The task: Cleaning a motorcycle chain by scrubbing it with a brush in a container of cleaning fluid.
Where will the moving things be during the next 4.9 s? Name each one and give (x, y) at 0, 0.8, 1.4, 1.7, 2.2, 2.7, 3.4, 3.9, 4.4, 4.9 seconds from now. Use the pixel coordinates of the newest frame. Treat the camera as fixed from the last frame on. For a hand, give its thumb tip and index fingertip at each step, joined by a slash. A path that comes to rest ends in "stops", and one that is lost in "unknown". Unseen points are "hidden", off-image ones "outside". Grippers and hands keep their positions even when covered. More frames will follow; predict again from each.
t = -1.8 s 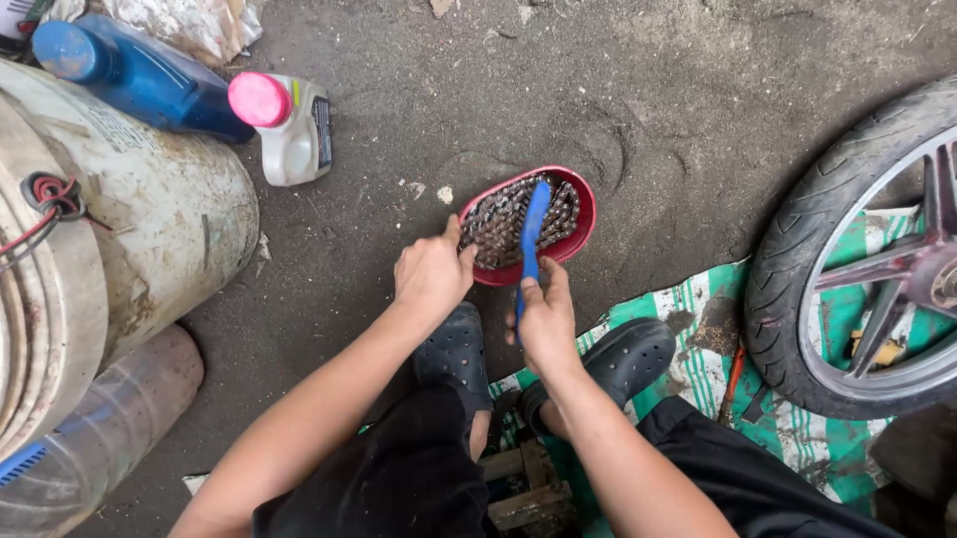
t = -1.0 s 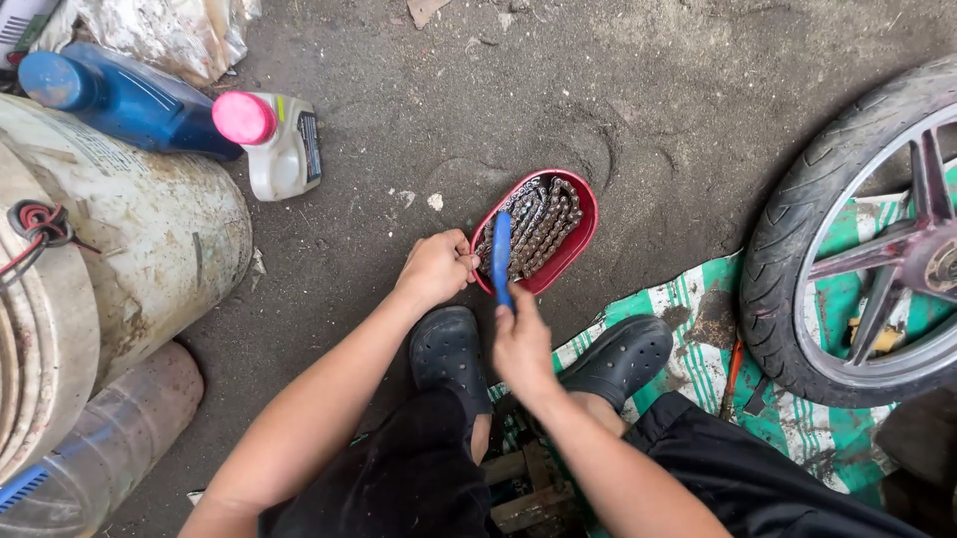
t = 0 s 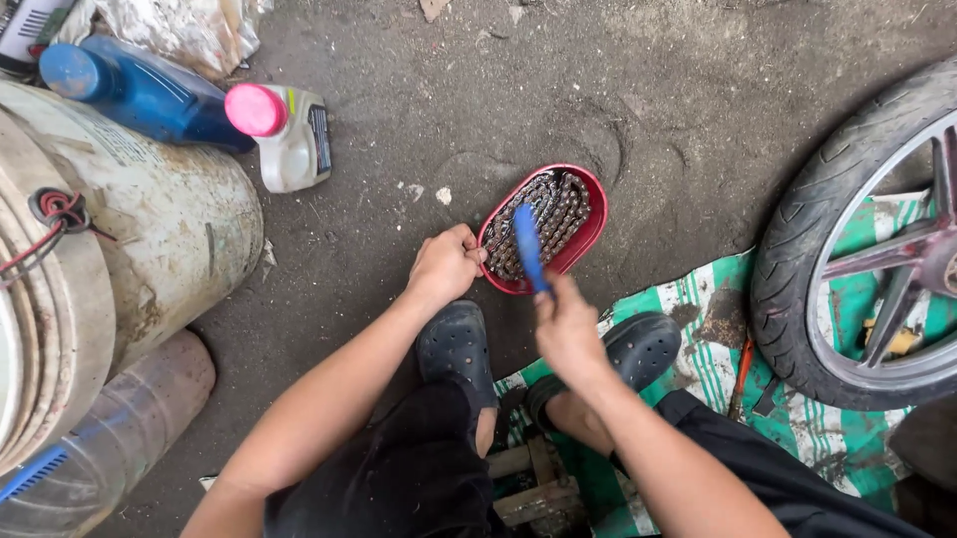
blue scrub brush: (529, 251) (542, 226) (537, 220) (512, 249) (517, 258) (521, 232) (528, 229) (538, 229) (533, 212) (512, 178)
red oval container: (543, 229) (550, 236) (544, 234) (525, 223) (509, 215) (514, 211) (512, 205) (513, 201) (518, 198) (516, 192)
coiled motorcycle chain: (541, 224) (544, 233) (538, 231) (522, 215) (504, 211) (508, 206) (507, 201) (506, 197) stops
left hand: (482, 258)/(478, 263) (495, 245)/(479, 249) (491, 247)/(486, 255) (477, 242)/(481, 255) (456, 200)/(459, 213) (458, 203)/(462, 218) (457, 203)/(459, 218) (461, 200)/(461, 211) stops
right hand: (546, 292)/(545, 273) (537, 275)/(543, 251) (535, 270)/(539, 246) (536, 294)/(528, 268) (540, 297)/(534, 274) (544, 271)/(541, 249) (552, 271)/(550, 250) (553, 270)/(556, 247) (552, 253)/(551, 230) (533, 228)/(532, 205)

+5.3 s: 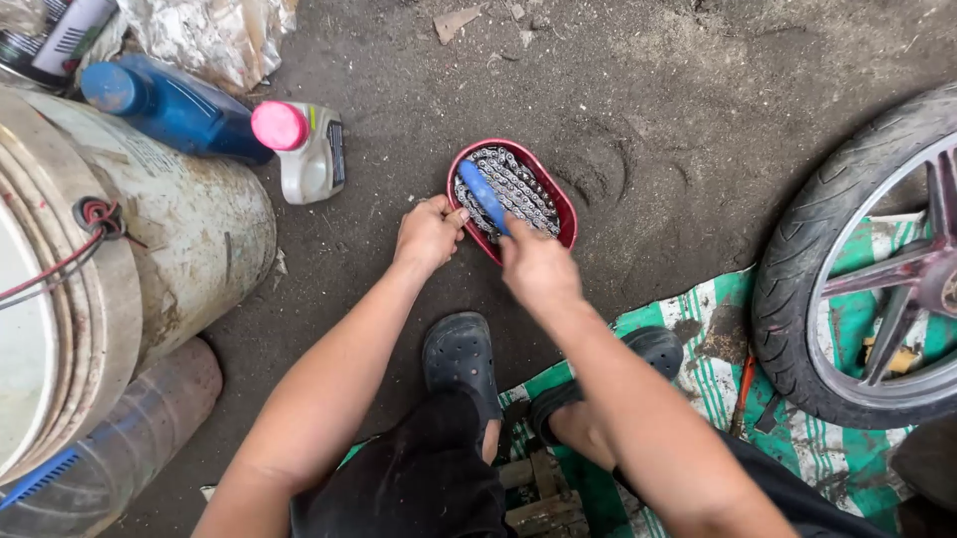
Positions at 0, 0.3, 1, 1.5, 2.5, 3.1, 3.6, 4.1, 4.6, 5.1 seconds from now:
blue scrub brush: (486, 199) (528, 232) (545, 237) (551, 233) (492, 246) (523, 221) (510, 228) (532, 228) (553, 221) (564, 235)
red oval container: (511, 205) (512, 207) (521, 203) (508, 205) (520, 233) (525, 220) (527, 234) (522, 229) (524, 228) (528, 239)
coiled motorcycle chain: (508, 197) (506, 204) (517, 203) (502, 202) (515, 228) (516, 217) (522, 230) (515, 226) (515, 225) (514, 237)
left hand: (461, 217)/(462, 227) (464, 215)/(464, 226) (486, 214)/(480, 226) (457, 217)/(454, 228) (457, 244)/(466, 270) (461, 240)/(466, 263) (457, 228)/(462, 244) (451, 225)/(457, 240) stops
right hand: (512, 249)/(511, 226) (550, 267)/(546, 247) (570, 277)/(563, 253) (575, 279)/(573, 254) (514, 287)/(517, 266) (537, 274)/(539, 252) (541, 269)/(538, 245) (565, 272)/(563, 248) (584, 261)/(578, 239) (582, 271)/(578, 247)

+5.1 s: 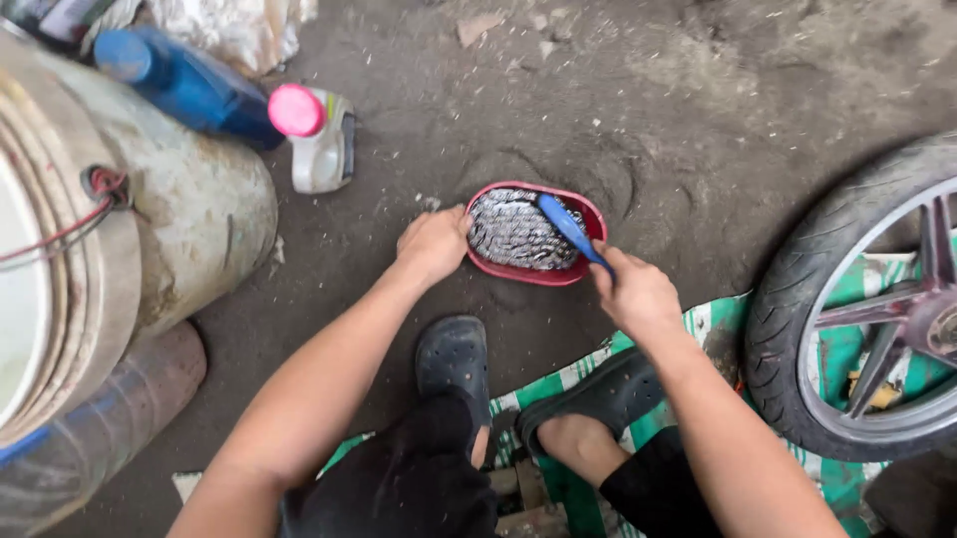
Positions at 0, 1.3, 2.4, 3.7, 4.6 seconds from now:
blue scrub brush: (573, 232) (529, 221) (568, 224) (573, 220) (589, 221)
left hand: (462, 210)/(467, 224) (465, 208)/(469, 226) (467, 205)/(472, 223) (480, 247)/(478, 262) (482, 249)/(484, 266)
right hand: (588, 269)/(585, 244) (560, 256)/(549, 239) (591, 260)/(587, 235) (583, 263)/(585, 239) (586, 265)/(593, 241)

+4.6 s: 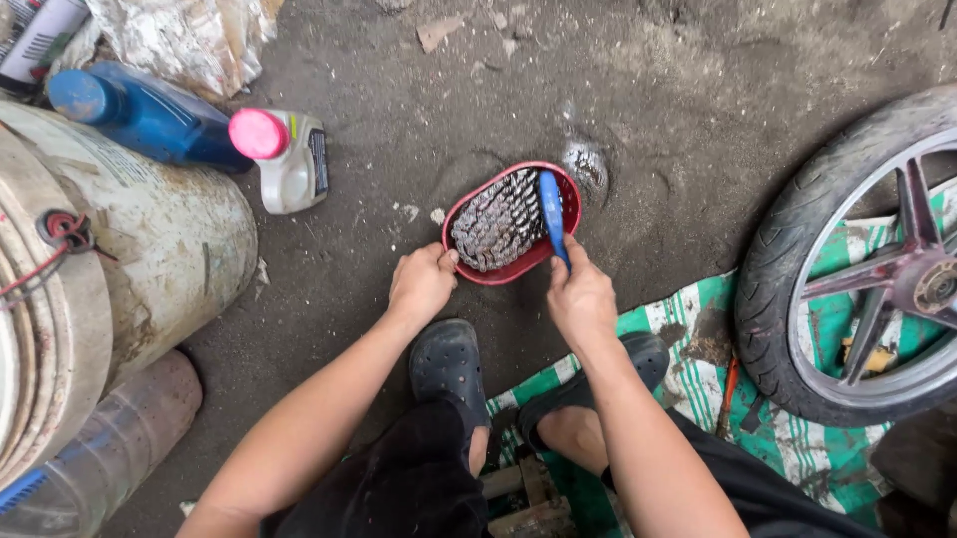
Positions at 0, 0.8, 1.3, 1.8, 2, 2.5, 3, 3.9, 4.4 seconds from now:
blue scrub brush: (553, 218) (492, 229) (548, 209) (495, 248) (543, 214) (506, 224) (510, 212) (502, 216) (520, 207)
left hand: (450, 252)/(453, 269) (452, 252)/(456, 272) (449, 255)/(454, 275) (448, 253)/(453, 272) (446, 256)/(452, 277) (455, 247)/(451, 238) (454, 241)/(463, 208) stops
right hand: (553, 262)/(559, 238) (516, 284)/(515, 261) (553, 263)/(555, 243) (518, 291)/(520, 268) (539, 265)/(542, 248) (518, 272)/(522, 247) (522, 257)/(523, 235) stops

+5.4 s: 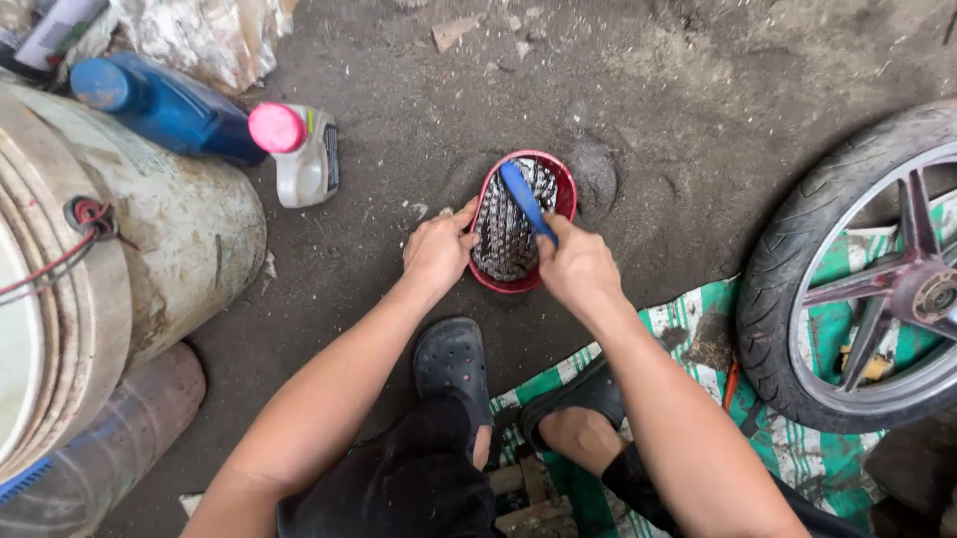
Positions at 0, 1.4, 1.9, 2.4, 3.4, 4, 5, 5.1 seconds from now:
blue scrub brush: (528, 203) (526, 190) (516, 232) (535, 243) (555, 214) (505, 218) (549, 218) (511, 232)
left hand: (471, 235)/(478, 200) (480, 232)/(483, 194) (480, 237)/(468, 185) (480, 218)/(468, 186) (478, 224)/(470, 177) stops
right hand: (544, 246)/(540, 224) (543, 240)/(544, 218) (533, 282)/(533, 255) (551, 281)/(552, 259) (558, 256)/(563, 233) (526, 269)/(528, 242) (549, 273)/(552, 244) (532, 281)/(533, 251)

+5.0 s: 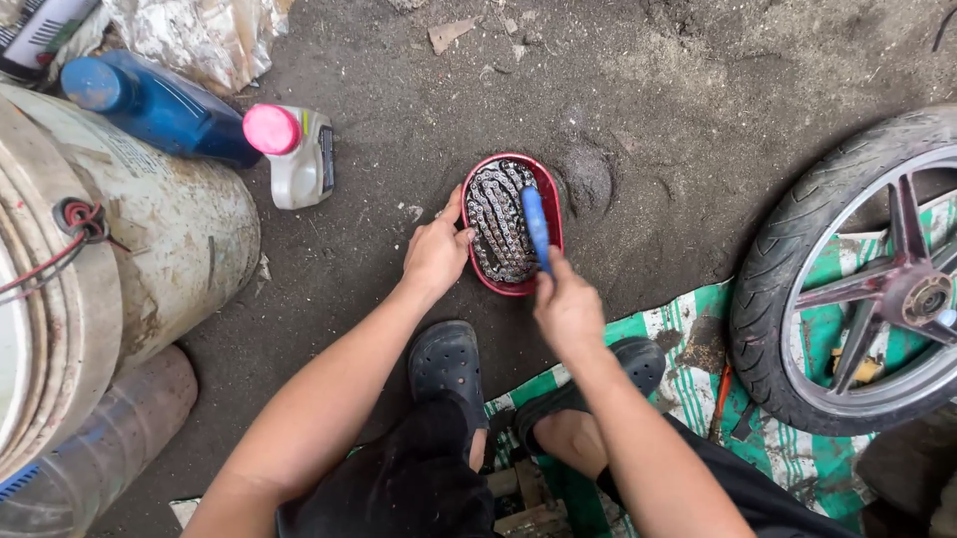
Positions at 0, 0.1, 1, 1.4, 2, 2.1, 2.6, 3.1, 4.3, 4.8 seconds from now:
blue scrub brush: (537, 229) (499, 242) (535, 242) (517, 224) (487, 228) (526, 237) (530, 211) (493, 210) (476, 216) (476, 215)
red oval container: (511, 224) (512, 220) (508, 223) (508, 219) (492, 222) (499, 224) stops
left hand: (469, 230)/(462, 184) (468, 229)/(461, 185) (468, 237)/(453, 188) (469, 236)/(455, 187) (469, 250)/(448, 240) (444, 225)/(432, 208) (432, 213)/(438, 189) (434, 203)/(441, 181) stops
right hand: (537, 282)/(539, 254) (520, 289)/(521, 261) (540, 288)/(544, 264) (528, 273)/(536, 248) (505, 276)/(508, 247) (532, 283)/(538, 255) (553, 247)/(548, 221) (521, 242)/(512, 220) (512, 247)/(504, 231) (510, 256)/(502, 237)

